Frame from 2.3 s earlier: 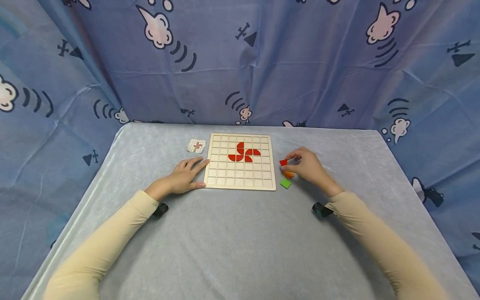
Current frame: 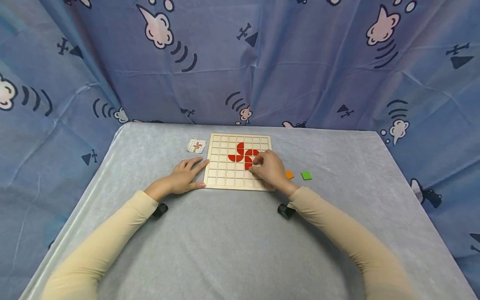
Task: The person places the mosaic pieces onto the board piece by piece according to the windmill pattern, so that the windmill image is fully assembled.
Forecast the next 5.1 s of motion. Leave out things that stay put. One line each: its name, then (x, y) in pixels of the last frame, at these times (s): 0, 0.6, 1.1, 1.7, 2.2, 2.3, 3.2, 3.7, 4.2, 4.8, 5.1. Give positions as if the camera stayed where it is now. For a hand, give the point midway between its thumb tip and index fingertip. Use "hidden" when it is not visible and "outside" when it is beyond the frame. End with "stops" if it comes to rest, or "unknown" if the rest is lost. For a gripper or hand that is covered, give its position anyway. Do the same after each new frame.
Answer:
green square tile: (306, 176) (306, 176) (306, 176) (306, 175) (306, 175) (306, 175) (266, 167) (242, 166) stops
right hand: (260, 166) (273, 157) (306, 166) (314, 175) (315, 176) (315, 176) (275, 167) (252, 167) stops

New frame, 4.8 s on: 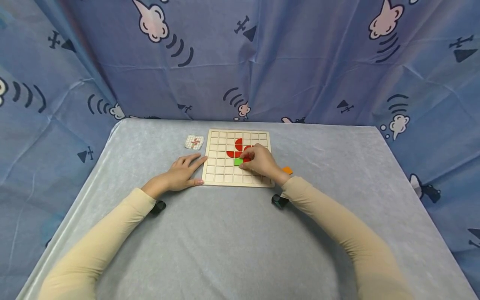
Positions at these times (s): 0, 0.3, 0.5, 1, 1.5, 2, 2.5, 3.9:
orange square tile: (288, 170) (288, 170) (288, 170) (288, 170) (288, 170) (287, 171) (286, 170) (243, 168)
right hand: (248, 163) (248, 163) (248, 161) (272, 152) (296, 164) (296, 170) (295, 170) (253, 169)

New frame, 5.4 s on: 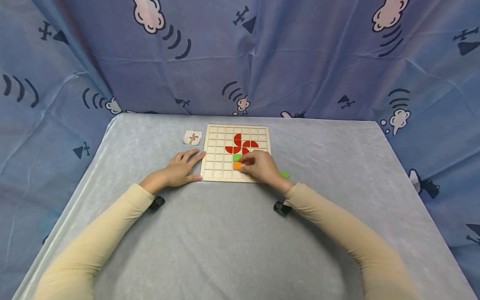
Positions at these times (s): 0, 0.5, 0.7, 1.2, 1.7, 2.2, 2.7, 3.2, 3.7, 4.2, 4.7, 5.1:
green square tile: (285, 174) (285, 174) (285, 174) (285, 174) (285, 174) (283, 175) (283, 173) (274, 168) (251, 168) (239, 172) stops
right hand: (246, 166) (246, 166) (247, 166) (271, 157) (291, 173) (292, 175) (293, 174) (283, 168) (260, 169) (248, 172) stops

